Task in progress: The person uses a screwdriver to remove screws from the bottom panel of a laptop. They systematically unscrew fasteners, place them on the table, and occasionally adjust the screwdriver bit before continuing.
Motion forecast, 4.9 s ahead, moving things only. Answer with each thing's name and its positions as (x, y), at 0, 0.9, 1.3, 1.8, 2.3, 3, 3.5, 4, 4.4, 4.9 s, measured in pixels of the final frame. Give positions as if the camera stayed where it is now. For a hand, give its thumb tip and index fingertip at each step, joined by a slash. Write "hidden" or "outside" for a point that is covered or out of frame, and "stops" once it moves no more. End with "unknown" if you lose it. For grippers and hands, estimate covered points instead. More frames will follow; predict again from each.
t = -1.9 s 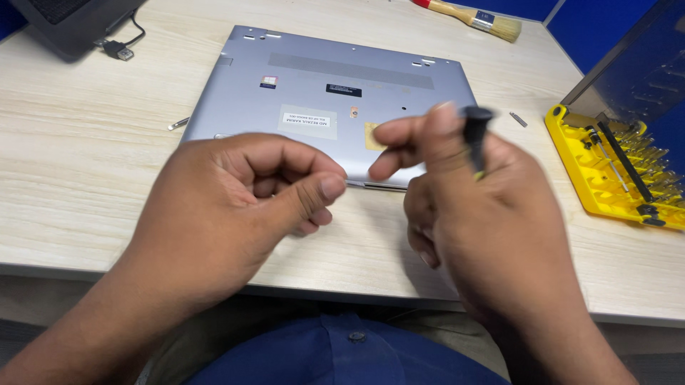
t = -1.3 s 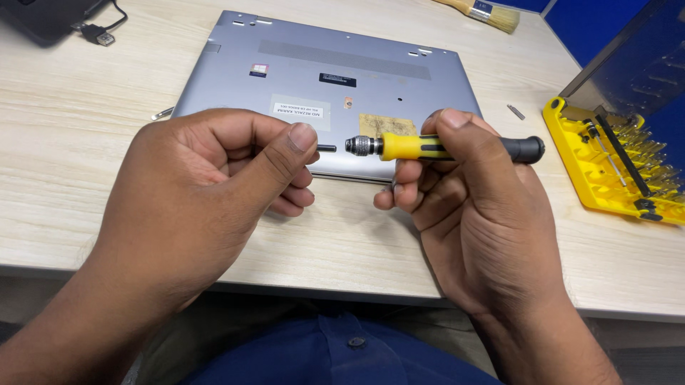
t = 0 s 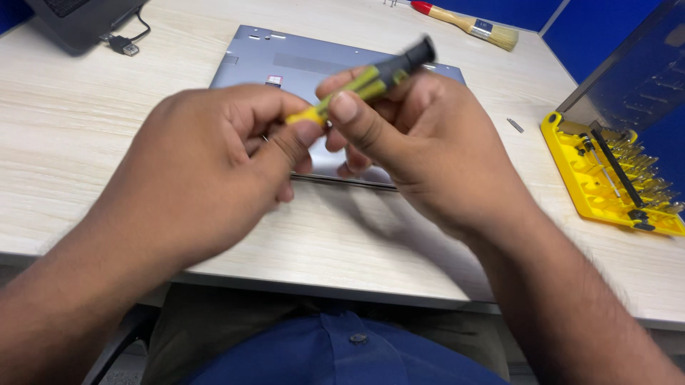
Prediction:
yellow and black screwdriver: (355, 89) (339, 171) (335, 160) stops
left hand: (311, 128)/(314, 143) (307, 164)/(325, 150) (306, 164)/(322, 152) (308, 164)/(326, 156) (302, 163)/(322, 152) (305, 163)/(322, 144) (304, 161)/(322, 149) (303, 164)/(322, 153) (303, 160)/(324, 144) (301, 160)/(321, 146)
right hand: (338, 105)/(335, 114) (285, 97)/(274, 64) (286, 101)/(269, 68) (288, 101)/(264, 66) (288, 103)/(263, 68) (292, 97)/(260, 53) (292, 97)/(264, 64) (292, 98)/(271, 76) (300, 86)/(277, 62) (290, 100)/(293, 89)

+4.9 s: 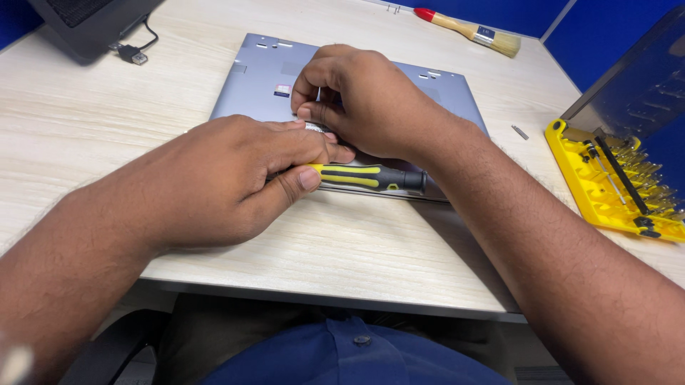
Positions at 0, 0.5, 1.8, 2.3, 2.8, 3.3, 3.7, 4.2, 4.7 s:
left hand: (310, 178)/(330, 162) (322, 179)/(343, 161) (318, 178)/(337, 153) (317, 179)/(336, 155) (317, 180)/(338, 156) (321, 177)/(342, 161) (321, 177)/(343, 157) (320, 178)/(340, 155) (324, 176)/(345, 160)
right hand: (298, 116)/(302, 104) (300, 102)/(304, 103) (308, 114)/(305, 107) (303, 112)/(300, 100) (304, 109)/(304, 105) (302, 100)/(310, 102) (310, 102)/(314, 101) (301, 106)/(301, 99) (307, 102)/(308, 100)

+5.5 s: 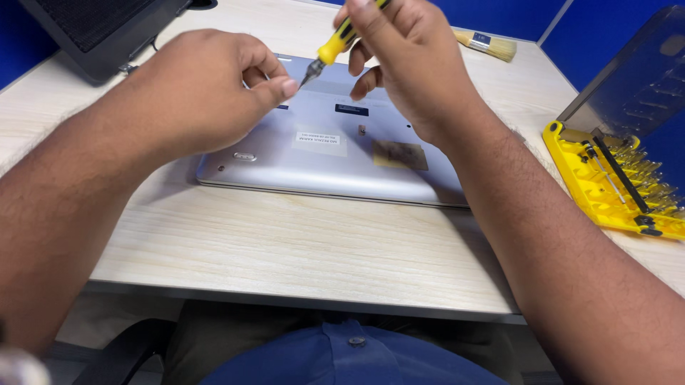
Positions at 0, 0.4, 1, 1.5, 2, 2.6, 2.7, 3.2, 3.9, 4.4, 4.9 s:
yellow and black screwdriver: (345, 32) (383, 9) (389, 4) (396, 7) (390, 11) (311, 104) (299, 110) (343, 106) (419, 115) (492, 87) (488, 115)
white label with clear tape: (319, 140) (319, 140) (319, 140) (319, 140) (319, 140) (315, 141) (309, 143) (331, 147) (367, 154) (412, 141) (382, 178)
left hand: (291, 88)/(279, 90) (263, 111)/(255, 110) (273, 112)/(268, 112) (291, 130)/(266, 127) (299, 121)/(284, 128) (336, 219)/(321, 202) (347, 216)/(348, 189) (341, 191)/(337, 194) (339, 195)/(336, 194) (394, 193)/(354, 136) (358, 158)/(357, 174)
right hand: (352, 5)/(337, 36) (361, 16)/(377, 39) (369, 12)/(387, 33) (373, 14)/(390, 35) (362, 33)/(381, 48) (294, 132)/(296, 122) (293, 131)/(296, 123) (324, 130)/(336, 129) (396, 137)/(400, 145) (433, 97)/(423, 120) (426, 121)/(417, 155)

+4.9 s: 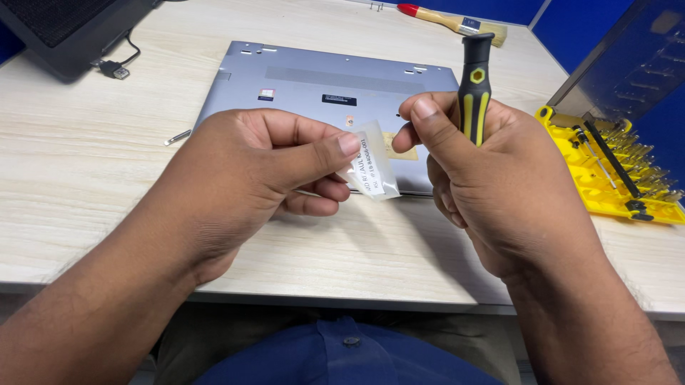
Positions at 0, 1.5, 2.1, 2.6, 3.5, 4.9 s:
yellow and black screwdriver: (474, 98) (123, 159) (134, 132) (223, 118) (334, 20) (187, 80)
screwdriver bit: hidden hidden hidden hidden (335, 117) (193, 147)
white label with clear tape: (369, 163) outside hidden hidden hidden hidden
left hand: (346, 146)/(345, 162) outside/(9, 221) outside outside (227, 54)/(235, 56) (225, 79)/(194, 67)
right hand: (412, 106)/(405, 142) (49, 208)/(56, 181) (51, 175)/(48, 158) (142, 151)/(135, 139) outside (187, 63)/(211, 30)

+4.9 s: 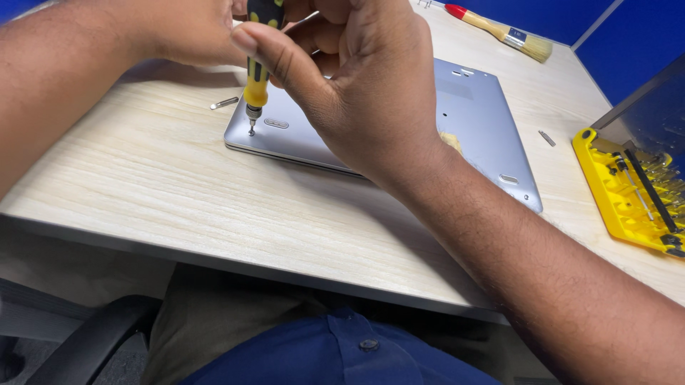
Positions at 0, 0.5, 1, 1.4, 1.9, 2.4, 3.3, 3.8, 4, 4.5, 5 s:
yellow and black screwdriver: (259, 56) (255, 53) (246, 48) (253, 38) (226, 61) (228, 59) (234, 48) (225, 45) (230, 52) (222, 50) (230, 56)
left hand: (268, 58)/(236, 41) (267, 63)/(265, 37) (273, 63)/(264, 36) (241, 153)/(236, 117) (255, 153)/(242, 123) (248, 145)/(243, 122) (245, 145)/(243, 119) (243, 147)/(230, 124) (250, 146)/(244, 117) (246, 146)/(234, 122) (246, 152)/(234, 125)
right hand: (263, 38)/(294, 7) (258, 47)/outside (247, 67)/(274, 7) (256, 61)/outside (228, 89)/outside (219, 96)/outside (222, 83)/outside (217, 92)/outside (208, 90)/outside (196, 86)/outside (200, 85)/outside

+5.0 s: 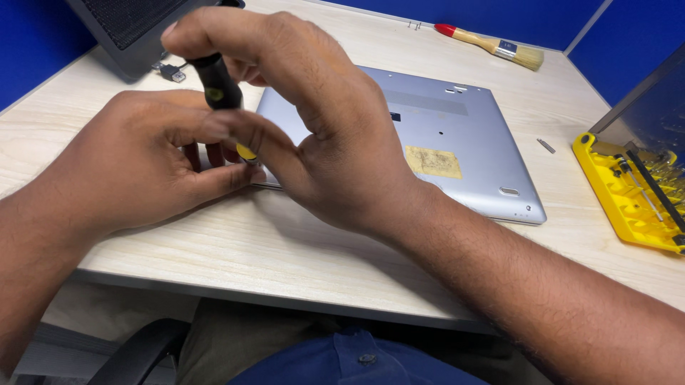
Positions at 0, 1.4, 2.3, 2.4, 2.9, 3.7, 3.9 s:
yellow and black screwdriver: (226, 105) (224, 93) (234, 89) (240, 85) (248, 74) (273, 64) (289, 49)
left hand: (250, 182)/(237, 158) (250, 181)/(241, 157) (252, 167)/(235, 148) (250, 166)/(229, 151) (247, 173)/(229, 163) (218, 166)/(209, 158) (229, 170)/(217, 150)
right hand: (202, 130)/(171, 44) (214, 122)/(177, 40) (253, 111)/(232, 36) (258, 111)/(238, 36) (266, 113)/(265, 35) (288, 100)/(292, 26) (293, 84)/(294, 7)

